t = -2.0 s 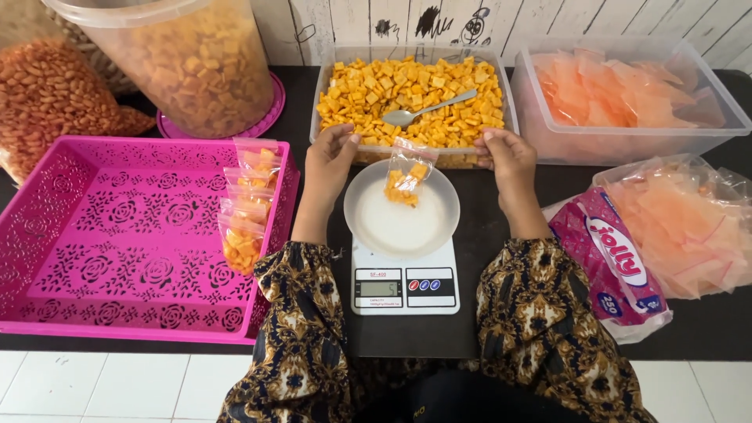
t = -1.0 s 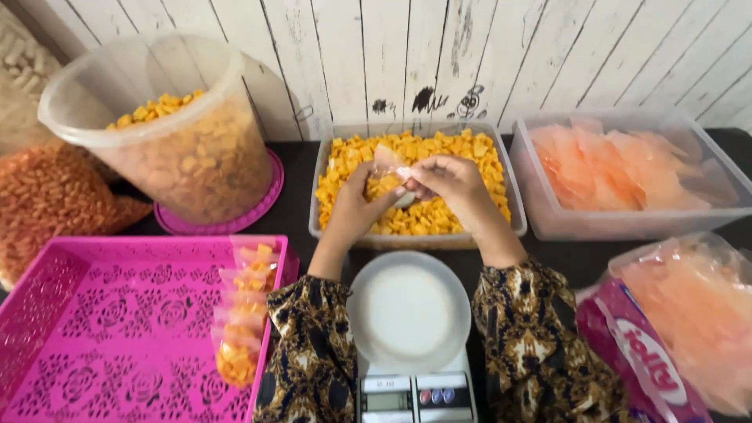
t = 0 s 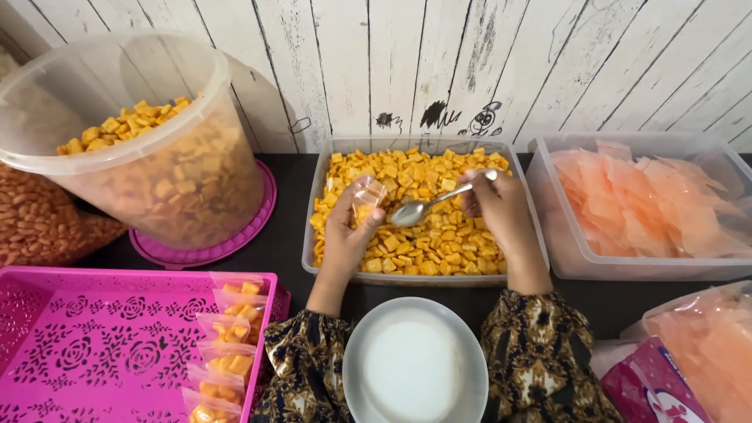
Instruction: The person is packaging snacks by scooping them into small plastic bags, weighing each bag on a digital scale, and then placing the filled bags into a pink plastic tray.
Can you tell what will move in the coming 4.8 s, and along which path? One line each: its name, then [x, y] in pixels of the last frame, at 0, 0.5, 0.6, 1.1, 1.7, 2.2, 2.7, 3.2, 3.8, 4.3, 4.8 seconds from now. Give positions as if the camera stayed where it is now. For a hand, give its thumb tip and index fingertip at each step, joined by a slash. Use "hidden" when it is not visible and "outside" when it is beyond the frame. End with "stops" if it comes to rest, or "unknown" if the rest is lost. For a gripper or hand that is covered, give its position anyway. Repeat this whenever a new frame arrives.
small clear bag of yellow snacks: [368, 202] [368, 199] [369, 200] [378, 206] [370, 201] [369, 201] [369, 201] [391, 263] [415, 317] stops
metal spoon: [439, 199] [445, 202] [448, 200] [457, 177] [439, 200] stops
left hand: [383, 208]/[367, 176] [388, 208]/[363, 172] [389, 208]/[363, 173] [406, 222]/[373, 184] [397, 209]/[363, 176] [394, 209]/[363, 177] [401, 213]/[365, 174] [391, 239]/[386, 225] [397, 291]/[401, 275] [383, 292]/[385, 264] [338, 291]/[333, 268]
right hand: [470, 172]/[460, 181] [477, 177]/[465, 187] [486, 173]/[473, 185] [507, 157]/[488, 166] [451, 180]/[450, 189] [470, 177]/[459, 191] [396, 206]/[408, 190] [416, 242]/[414, 235] [431, 282]/[429, 271] [445, 283]/[444, 259] [515, 274]/[516, 260]

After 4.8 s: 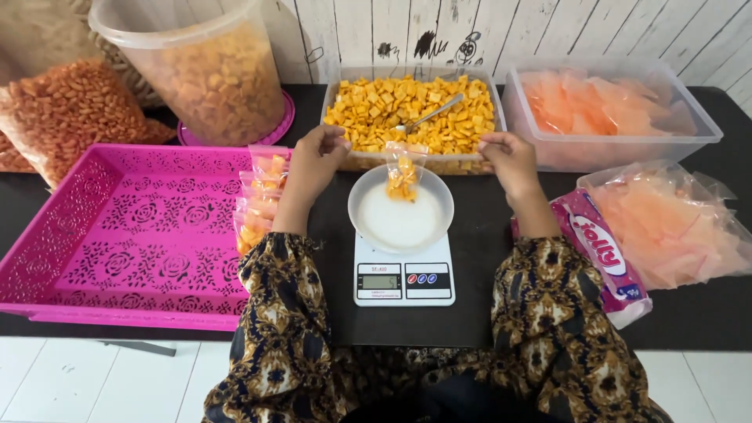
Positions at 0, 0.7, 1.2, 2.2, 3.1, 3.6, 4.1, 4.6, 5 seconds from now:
small clear bag of yellow snacks: [404, 174] [404, 174] [397, 131] [370, 104] stops
metal spoon: [429, 115] [429, 115] [429, 115] [428, 107] [429, 67] [439, 70] [431, 96] [425, 115] [441, 104]
left hand: [349, 146]/[345, 131] [377, 148]/[377, 143] [404, 121]/[398, 98] [388, 115]/[371, 89] stops
right hand: [481, 144]/[483, 138] [438, 151]/[439, 146] [422, 116]/[419, 112] [453, 81]/[444, 93] [463, 43]/[453, 52] [479, 47]/[469, 55] [448, 67]/[444, 84] [455, 86]/[445, 98] [463, 72]/[461, 90]

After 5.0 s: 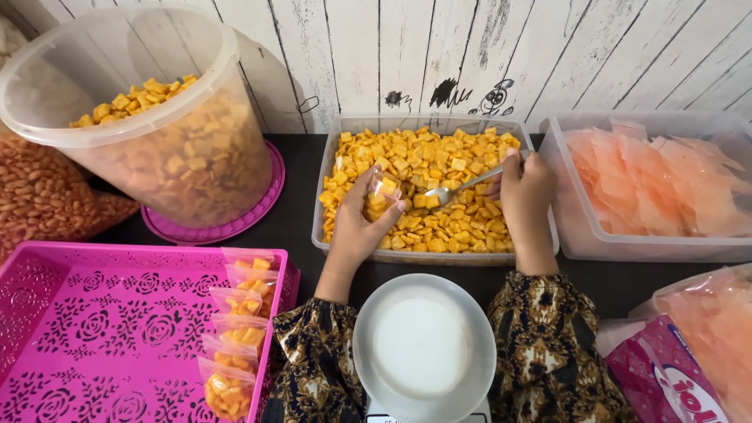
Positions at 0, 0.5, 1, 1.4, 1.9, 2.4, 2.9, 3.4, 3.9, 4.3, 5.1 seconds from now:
small clear bag of yellow snacks: [382, 195] [384, 196] [381, 195] [369, 188] [382, 280] [341, 304] [345, 284] [322, 285] [438, 350] [443, 342] [423, 305]
metal spoon: [470, 183] [490, 158] [476, 163] [452, 203] stops
left hand: [405, 207]/[379, 166] [410, 212]/[380, 168] [409, 210]/[381, 168] [391, 194]/[360, 148] [395, 209]/[393, 178] [320, 314]/[310, 285] [329, 298]/[315, 275] [297, 266]/[298, 251] [418, 311]/[410, 281] [422, 295]/[418, 285] [390, 268]/[392, 247]
right hand: [504, 152]/[499, 171] [550, 135]/[530, 148] [532, 136]/[515, 149] [480, 160]/[504, 150] [414, 195]/[410, 192] [418, 266]/[415, 256] [433, 272]/[429, 262] [440, 275]/[434, 260] [447, 304]/[445, 277] [456, 280]/[452, 278] [434, 264]/[430, 255]

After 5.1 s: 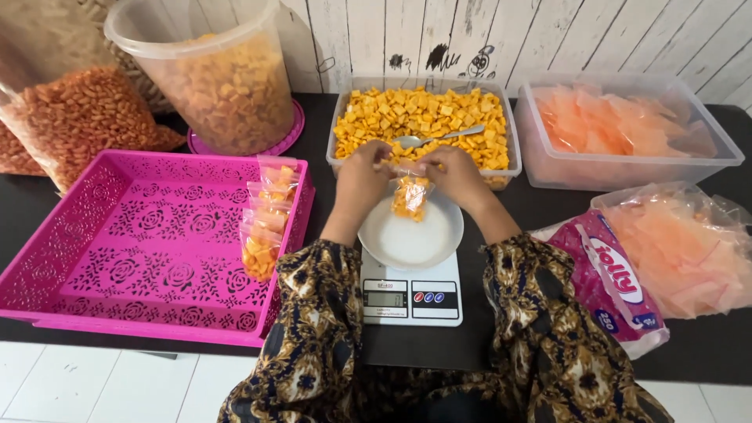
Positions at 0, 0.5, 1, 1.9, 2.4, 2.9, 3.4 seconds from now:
small clear bag of yellow snacks: [411, 194] [413, 193] [413, 193] [415, 171] [417, 173] [420, 164] [350, 170]
left hand: [387, 168]/[389, 152] [329, 162]/[328, 144] [330, 174]/[329, 157] [405, 154]/[410, 139] [413, 147]/[417, 131] [410, 144]/[412, 131] [322, 147]/[331, 126]
right hand: [421, 168]/[419, 164] [502, 161]/[498, 151] [517, 170]/[514, 163] [431, 162]/[431, 158] [430, 158]/[428, 153] [443, 155]/[443, 154] [380, 155]/[382, 155]

